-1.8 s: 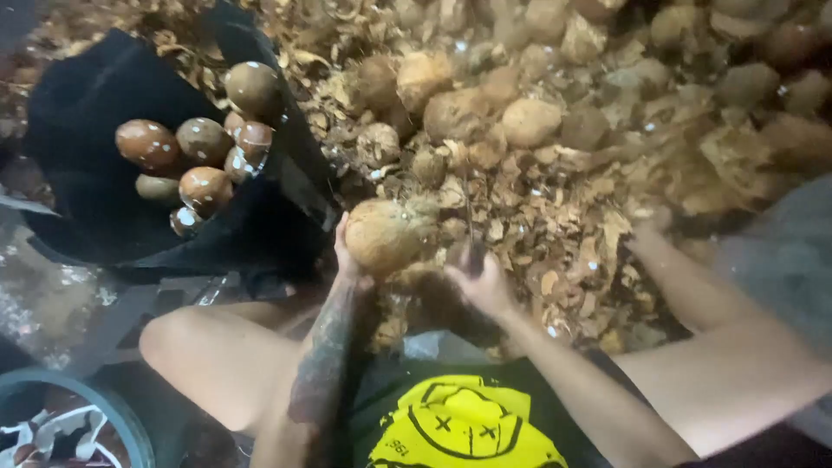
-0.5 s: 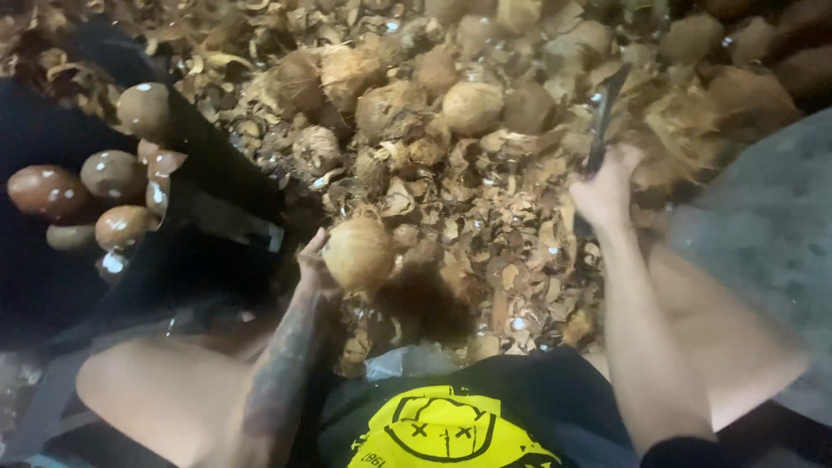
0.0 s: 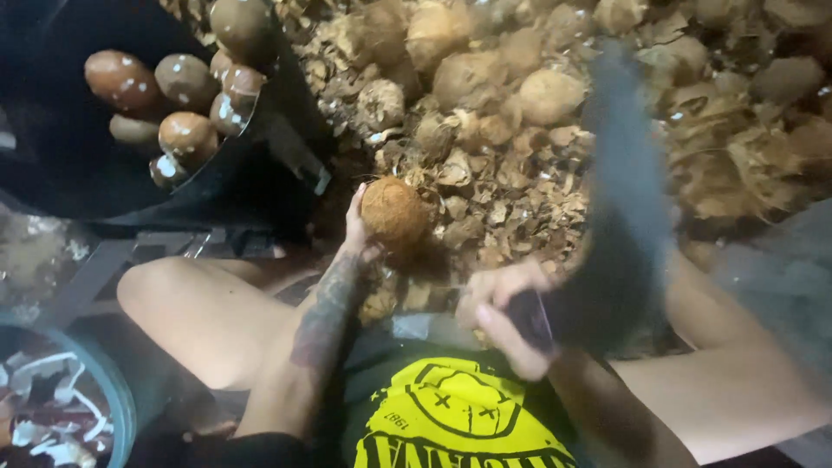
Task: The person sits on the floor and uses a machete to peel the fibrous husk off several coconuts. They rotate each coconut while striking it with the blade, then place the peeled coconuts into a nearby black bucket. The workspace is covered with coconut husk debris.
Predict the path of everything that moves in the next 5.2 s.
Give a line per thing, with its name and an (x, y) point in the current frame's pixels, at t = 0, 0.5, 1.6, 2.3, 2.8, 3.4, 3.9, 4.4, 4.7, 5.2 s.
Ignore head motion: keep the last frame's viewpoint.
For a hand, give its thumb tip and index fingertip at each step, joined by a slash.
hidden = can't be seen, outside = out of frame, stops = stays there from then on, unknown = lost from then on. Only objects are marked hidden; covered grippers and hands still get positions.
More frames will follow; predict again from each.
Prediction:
machete: (621, 221) (520, 285) (479, 209) (573, 345) (579, 306) (513, 313) (569, 322) (607, 340) (440, 252) (461, 301)
round brown coconut: (394, 213) (387, 223) (378, 215) (371, 223) (381, 230) (388, 228) (390, 231) (394, 234) (388, 226) (391, 232)
left hand: (365, 185)/(397, 187) (368, 193)/(394, 198) (334, 188)/(381, 182) (347, 196)/(373, 198) (357, 207)/(378, 211) (362, 204)/(387, 200) (371, 210)/(378, 205) (377, 214)/(379, 201) (359, 207)/(381, 200) (370, 217)/(379, 206)
right hand: (479, 312)/(494, 320) (440, 316)/(441, 319) (451, 307)/(450, 301) (459, 320)/(469, 330) (460, 316)/(469, 327) (443, 311)/(440, 312) (435, 299)/(438, 283) (463, 320)/(456, 315) (452, 318)/(444, 312) (447, 293)/(443, 298)

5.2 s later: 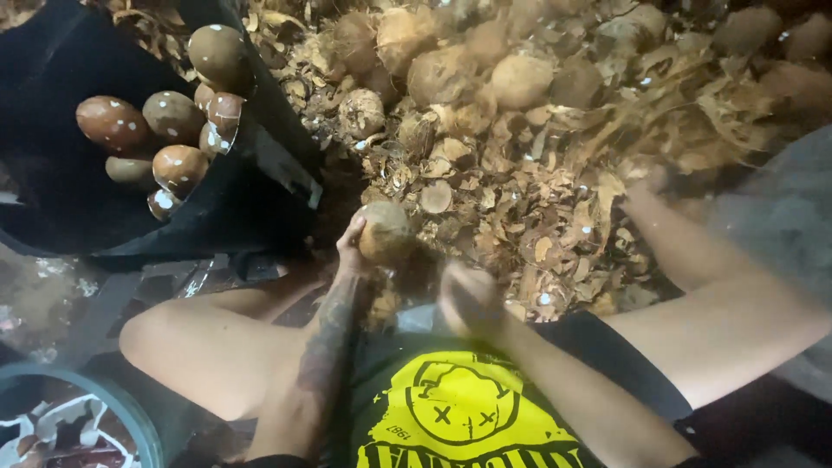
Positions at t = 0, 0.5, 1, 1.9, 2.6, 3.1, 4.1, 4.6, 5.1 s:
machete: (462, 286) (560, 313) (568, 342) (443, 229) (491, 183) (479, 183) (439, 212) (422, 235) (510, 146)
round brown coconut: (385, 231) (378, 232) (379, 240) (382, 217) (381, 218) (386, 211) (381, 229) (388, 212) (377, 207)
left hand: (362, 219)/(370, 208) (349, 214)/(376, 212) (352, 216)/(376, 216) (340, 206)/(379, 200) (358, 199)/(379, 203) (356, 192)/(377, 191) (347, 204)/(385, 201) (366, 192)/(387, 191) (344, 196)/(370, 185)
right hand: (447, 280)/(444, 286) (453, 294)/(457, 297) (439, 299)/(444, 293) (447, 277)/(448, 301) (502, 250)/(486, 250) (465, 292)/(471, 293) (450, 300)/(459, 300) (441, 304)/(443, 295) (458, 254)/(447, 250)

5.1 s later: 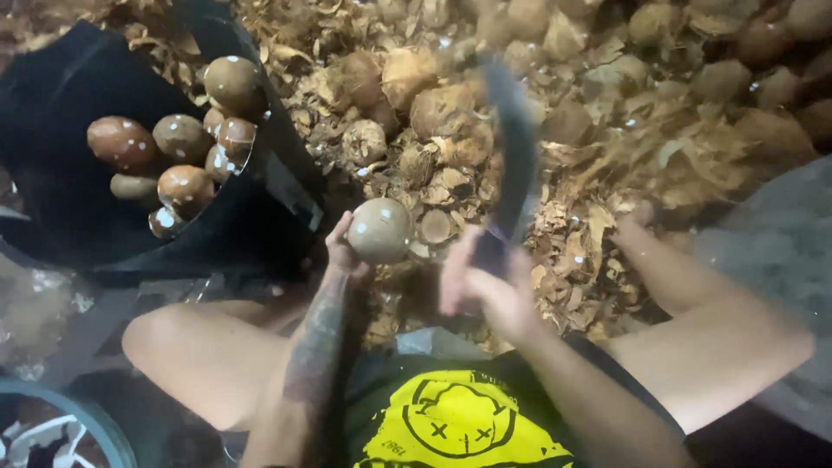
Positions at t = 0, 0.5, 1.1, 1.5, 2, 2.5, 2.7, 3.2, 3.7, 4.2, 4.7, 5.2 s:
machete: (512, 175) (462, 261) (437, 231) (428, 270) (432, 282) (554, 346) (449, 276) (422, 258) (499, 201) (445, 270) (436, 273) (402, 266)
round brown coconut: (380, 230) (368, 228) (374, 232) (387, 247) (382, 229) (382, 239) (379, 231) (383, 240) (362, 219) (371, 229) (380, 239) (377, 245)
left hand: (348, 219)/(373, 209) (333, 207)/(361, 204) (343, 213)/(370, 211) (365, 224)/(381, 226) (357, 219)/(367, 210) (356, 226)/(382, 224) (346, 214)/(373, 206) (383, 233)/(369, 215) (325, 213)/(355, 197) (324, 220)/(362, 205) (329, 220)/(394, 200) (356, 221)/(374, 217)
right hand: (463, 276)/(452, 271) (451, 296)/(448, 296) (441, 299)/(446, 304) (438, 333)/(442, 335) (430, 308)/(433, 304) (455, 341)/(459, 329) (449, 324)/(452, 323) (429, 325)/(441, 321) (450, 294)/(454, 286) (448, 316)/(450, 327) (442, 332)/(441, 315) (441, 333)/(437, 322)

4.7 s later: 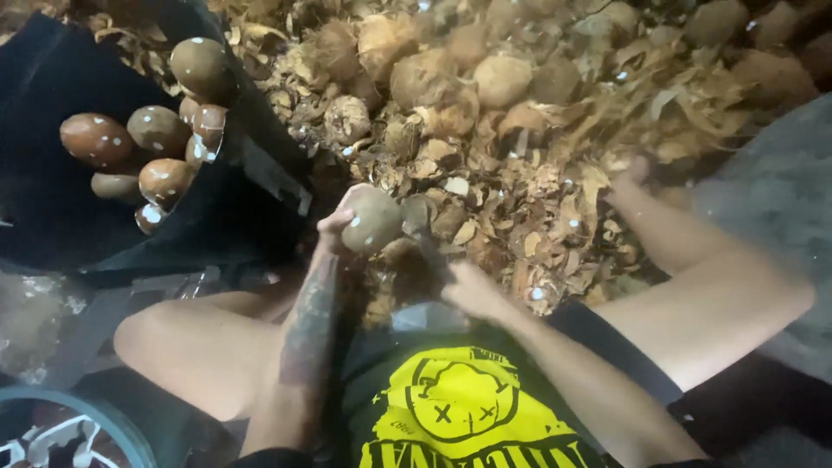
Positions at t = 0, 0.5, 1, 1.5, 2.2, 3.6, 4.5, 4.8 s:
machete: (429, 250) (395, 244) (411, 249) (432, 240) (467, 188) hidden (472, 205) (481, 204)
round brown coconut: (369, 218) (369, 226) (377, 225) (367, 224) (370, 216) (240, 217) hidden hidden
left hand: (314, 204)/(380, 177) (345, 202)/(364, 197) (361, 197)/(381, 201) (342, 190)/(370, 194) (351, 188)/(366, 194) (87, 210)/(69, 217) (351, 142)/(348, 138) (365, 117)/(328, 116)
right hand: (439, 307)/(437, 290) (439, 308)/(434, 298) (440, 303)/(434, 283) (451, 296)/(448, 277) (462, 234)/(479, 218) (241, 214)/(243, 219) (458, 265)/(481, 246) (479, 254)/(489, 242)

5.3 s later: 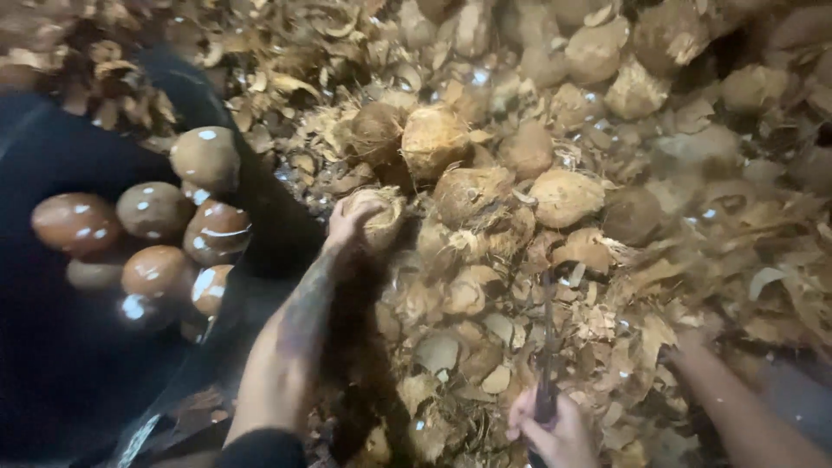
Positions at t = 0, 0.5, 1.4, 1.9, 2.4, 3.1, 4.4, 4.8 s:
machete: (547, 351) outside outside (500, 377) (524, 423) stops
pale tan coconut: (374, 217) (374, 380) (375, 418) (363, 398) (420, 408) outside (402, 403) (411, 367)
left hand: (377, 206)/(358, 197) (354, 362)/(354, 342) (346, 405)/(361, 379) (319, 381)/(382, 357) (396, 351)/(417, 346) (427, 409)/(454, 337) (333, 411)/(415, 354) (380, 361)/(406, 340)
right hand: (514, 413)/(513, 421) outside outside (504, 437)/(514, 414) (418, 456)/(427, 381) (577, 402)/(536, 411) (786, 303)/outside (415, 367)/(427, 365)

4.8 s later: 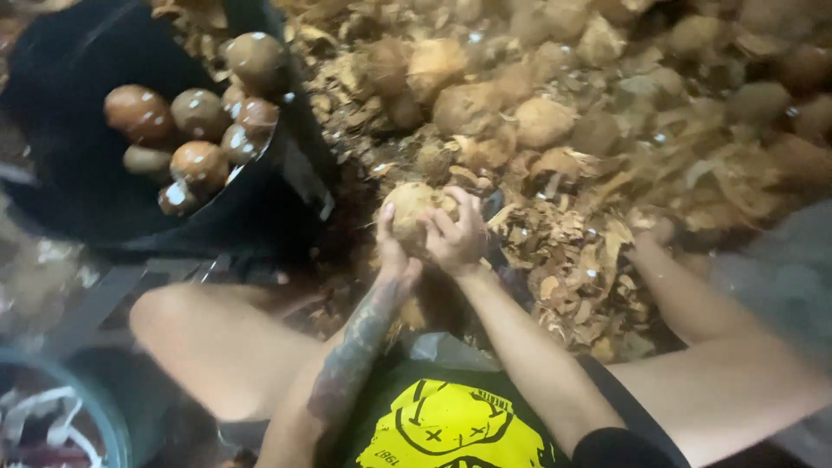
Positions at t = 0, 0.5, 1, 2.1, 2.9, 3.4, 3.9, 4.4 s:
machete: (501, 247) (501, 247) (501, 247) (676, 229) (429, 287) (527, 225) (431, 282) (416, 263)
pale tan coconut: (415, 217) (412, 241) (395, 217) (378, 242) (387, 242) (376, 233) (367, 243) (379, 250)
left hand: (392, 201)/(411, 202) (387, 213)/(418, 220) (373, 189)/(403, 190) (358, 221)/(381, 218) (369, 217)/(387, 217) (355, 211)/(380, 211) (333, 214)/(369, 210) (354, 234)/(374, 226)
right hand: (419, 213)/(428, 213) (751, 127)/(771, 124) (538, 259)/(537, 252) (479, 314)/(476, 331) (440, 332)/(438, 329) (449, 316)/(453, 326) (439, 343)/(442, 349) (436, 331)/(433, 323)

